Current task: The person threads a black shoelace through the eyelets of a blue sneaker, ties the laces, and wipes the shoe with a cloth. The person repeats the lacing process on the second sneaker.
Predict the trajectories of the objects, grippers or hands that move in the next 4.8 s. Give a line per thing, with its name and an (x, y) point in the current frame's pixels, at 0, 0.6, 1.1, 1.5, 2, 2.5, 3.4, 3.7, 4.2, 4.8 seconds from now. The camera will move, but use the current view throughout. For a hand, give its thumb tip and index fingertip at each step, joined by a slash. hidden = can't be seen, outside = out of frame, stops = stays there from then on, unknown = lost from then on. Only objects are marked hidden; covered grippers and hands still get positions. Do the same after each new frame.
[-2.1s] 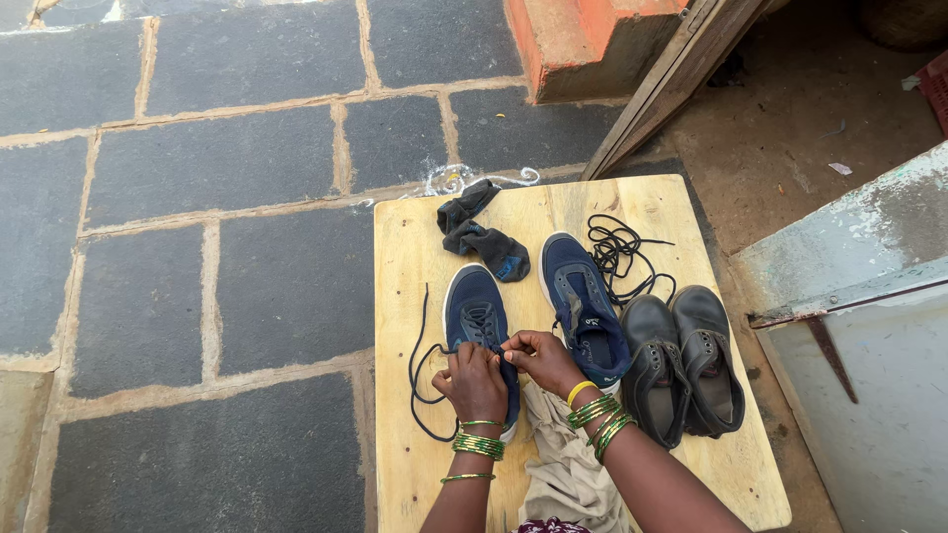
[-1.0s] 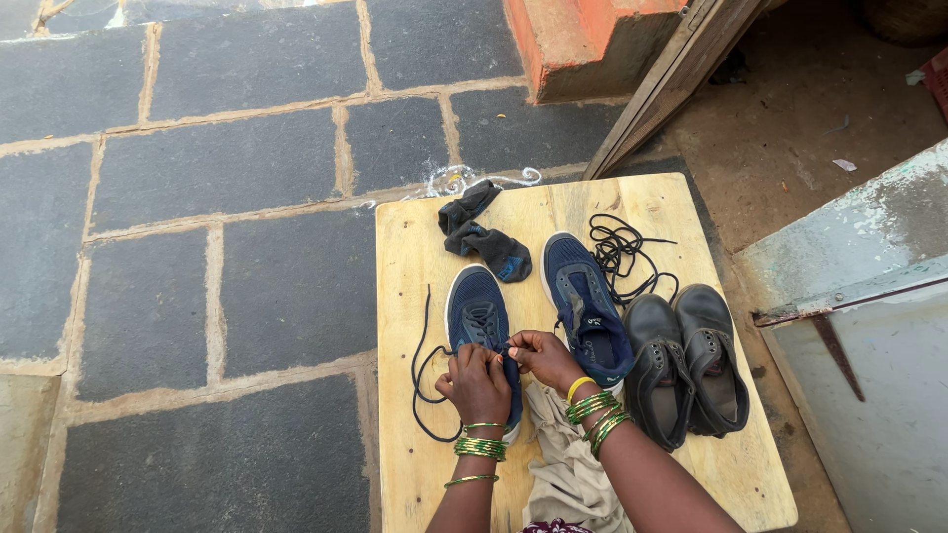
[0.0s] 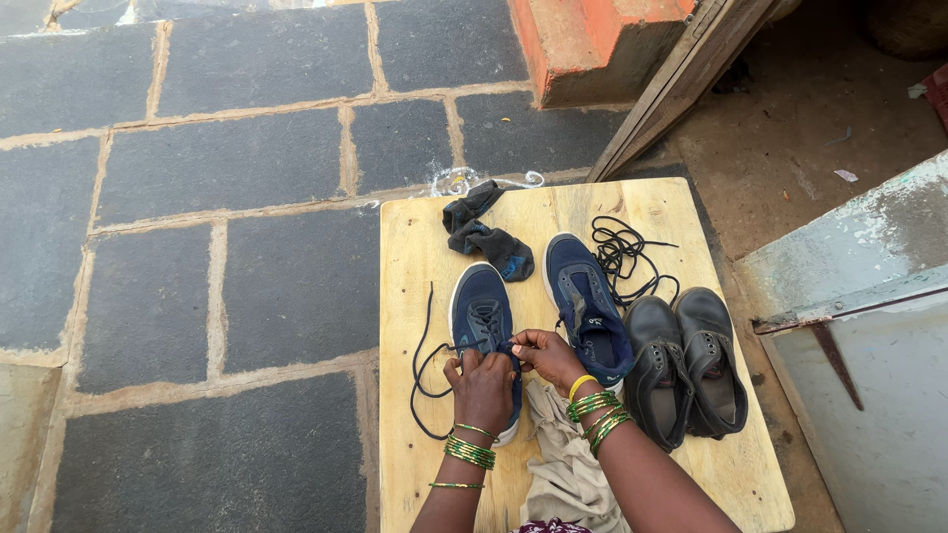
left hand: (510, 372)/(505, 371) (509, 372)/(507, 367) (511, 373)/(507, 363) (512, 374)/(507, 369) (514, 377)/(505, 372) (505, 378)/(507, 370) (498, 357)/(495, 361) (501, 349)/(497, 354) stops

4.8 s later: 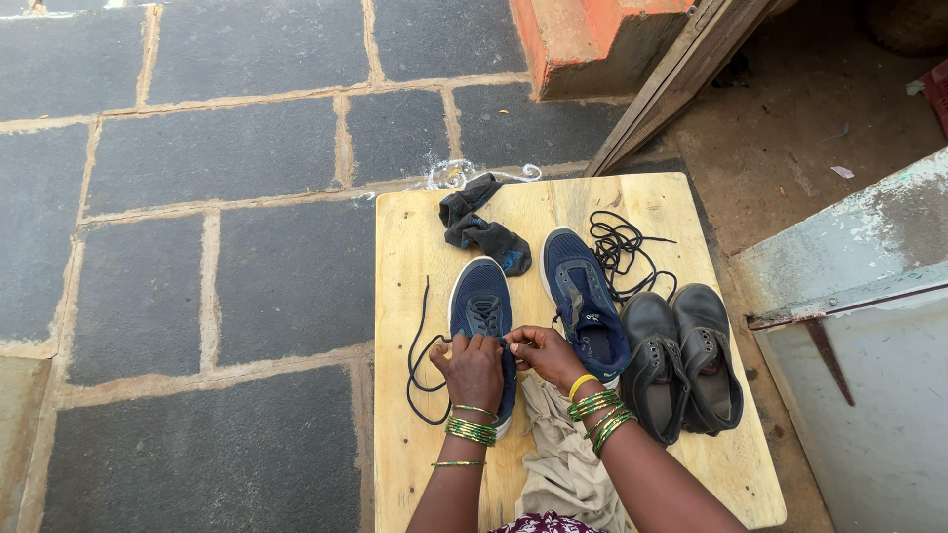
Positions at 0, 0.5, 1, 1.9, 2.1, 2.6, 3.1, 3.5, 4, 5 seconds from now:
black shoelace: (453, 341) (452, 339) (482, 347) (483, 331) (485, 333) (498, 309) (486, 329) (496, 338) (499, 337) (491, 351)
left hand: (497, 346)/(493, 349) (491, 345)/(492, 348) (487, 359)/(481, 343) (500, 356)/(496, 335) (504, 360)/(496, 344) (490, 365)/(480, 333) (455, 365)/(461, 324) (457, 357)/(464, 349) (490, 353)/(474, 344) (469, 354)/(465, 357)
right hand: (512, 346)/(505, 344) (507, 352)/(502, 347) (532, 319)/(532, 322) (508, 349)/(505, 340) (511, 342)/(513, 339) (548, 298)/(550, 288) (502, 336)/(510, 341) (545, 304)/(547, 308) (530, 314)/(519, 285) (517, 347)/(525, 350)

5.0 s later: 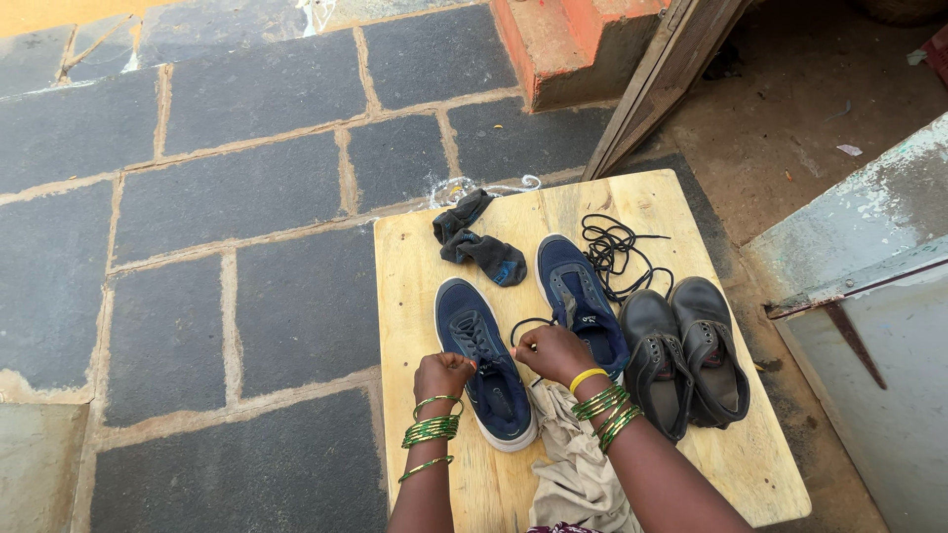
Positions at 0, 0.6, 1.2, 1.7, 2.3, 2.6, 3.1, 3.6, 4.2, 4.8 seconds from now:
blue sneaker with white sole: (484, 363) (485, 378) stops
black shoelace: (492, 360) (488, 360) (493, 373) (494, 376) (506, 372) (502, 374) (496, 363) (490, 356) (473, 351) (474, 348)
left hand: (471, 366)/(468, 369) (471, 364)/(471, 365) (476, 376)/(471, 383) (479, 398)/(472, 378) (511, 371)/(494, 358) (509, 354)/(494, 334) (475, 386)/(458, 368) (472, 388)/(466, 358) (482, 347)/(459, 320) (421, 333)/(450, 348)
right hand: (515, 354)/(524, 356) (503, 375)/(512, 373) (512, 370)/(526, 376) (504, 358)/(516, 361) (504, 362)/(495, 358) (507, 357)/(495, 353) (505, 339)/(494, 334) (498, 329)/(472, 300) (457, 331)/(452, 321) (516, 350)/(518, 340)

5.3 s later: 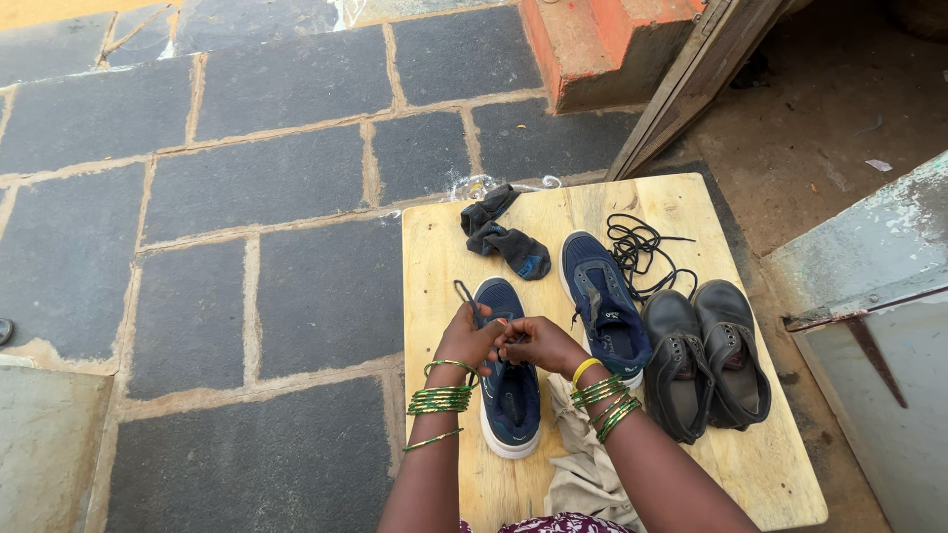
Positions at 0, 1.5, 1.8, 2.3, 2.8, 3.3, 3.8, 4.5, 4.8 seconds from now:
black shoelace: (495, 336) (515, 307) (510, 318) (510, 329) (510, 330) (510, 337) (513, 335) (525, 331) (510, 337)
left hand: (504, 321)/(488, 314) (500, 349)/(493, 346) (505, 353)/(506, 343) (503, 354)/(498, 339) (504, 346)/(501, 339) (501, 344)/(504, 356) (507, 347)/(499, 354) (497, 345)/(488, 363) (497, 347)/(488, 368)
right hand: (506, 349)/(504, 346) (541, 281)/(555, 272) (536, 301)/(540, 283) (512, 343)/(512, 338) (510, 344)/(508, 341) (512, 354)/(519, 351) (523, 345)/(518, 330) (557, 318)/(555, 290) (507, 358)/(506, 335)

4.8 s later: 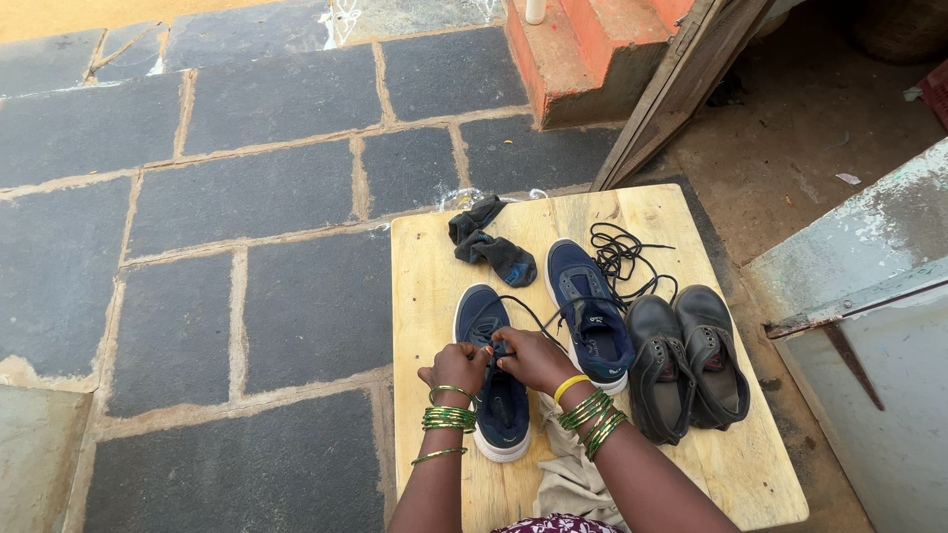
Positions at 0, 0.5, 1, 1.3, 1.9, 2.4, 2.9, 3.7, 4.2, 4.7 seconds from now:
left hand: (490, 351)/(482, 372) (477, 364)/(469, 375) (487, 361)/(482, 363) (473, 365)/(475, 366) (468, 362)/(471, 362) (482, 347)/(488, 344) (488, 347)/(489, 329) (501, 359)/(501, 343) (504, 354)/(502, 349) (502, 350)/(505, 357)
right hand: (500, 361)/(498, 338) (532, 359)/(538, 361) (509, 363)/(522, 366) (517, 365)/(535, 370) (518, 363)/(527, 365) (506, 350)/(503, 340) (497, 352)/(497, 356) (512, 341)/(515, 353) (514, 354)/(519, 346) (513, 359)/(515, 352)

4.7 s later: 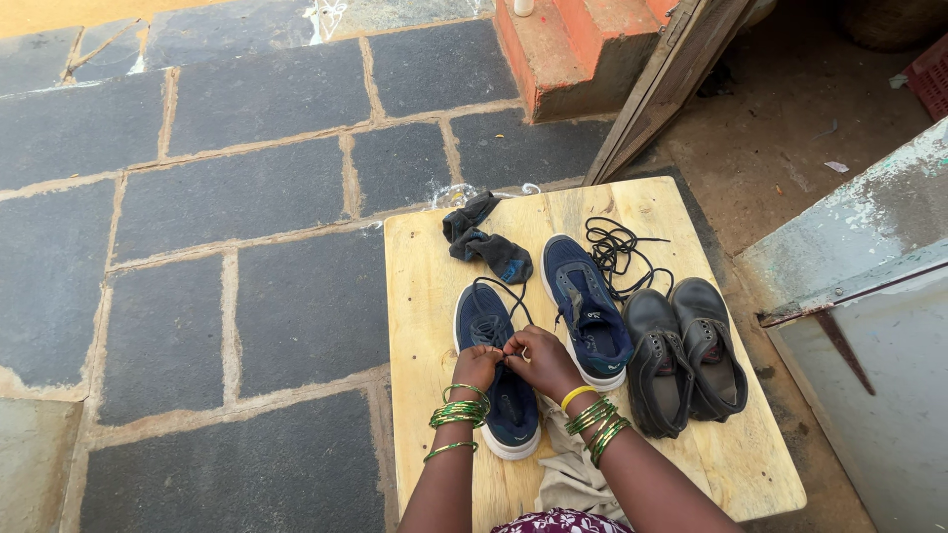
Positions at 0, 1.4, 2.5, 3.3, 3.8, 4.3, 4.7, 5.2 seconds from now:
left hand: (498, 352)/(502, 358) (480, 356)/(481, 357) (493, 357)/(493, 355) (495, 358)/(492, 356) (494, 357)/(491, 359) (488, 359)/(488, 358) (494, 358)/(492, 358) (488, 350)/(490, 356)
right hand: (509, 361)/(512, 354) (529, 356)/(529, 352) (508, 345)/(521, 354) (500, 377)/(518, 343) (527, 364)/(527, 359) (512, 391)/(518, 382) (504, 395)/(529, 355) (507, 371)/(517, 376)

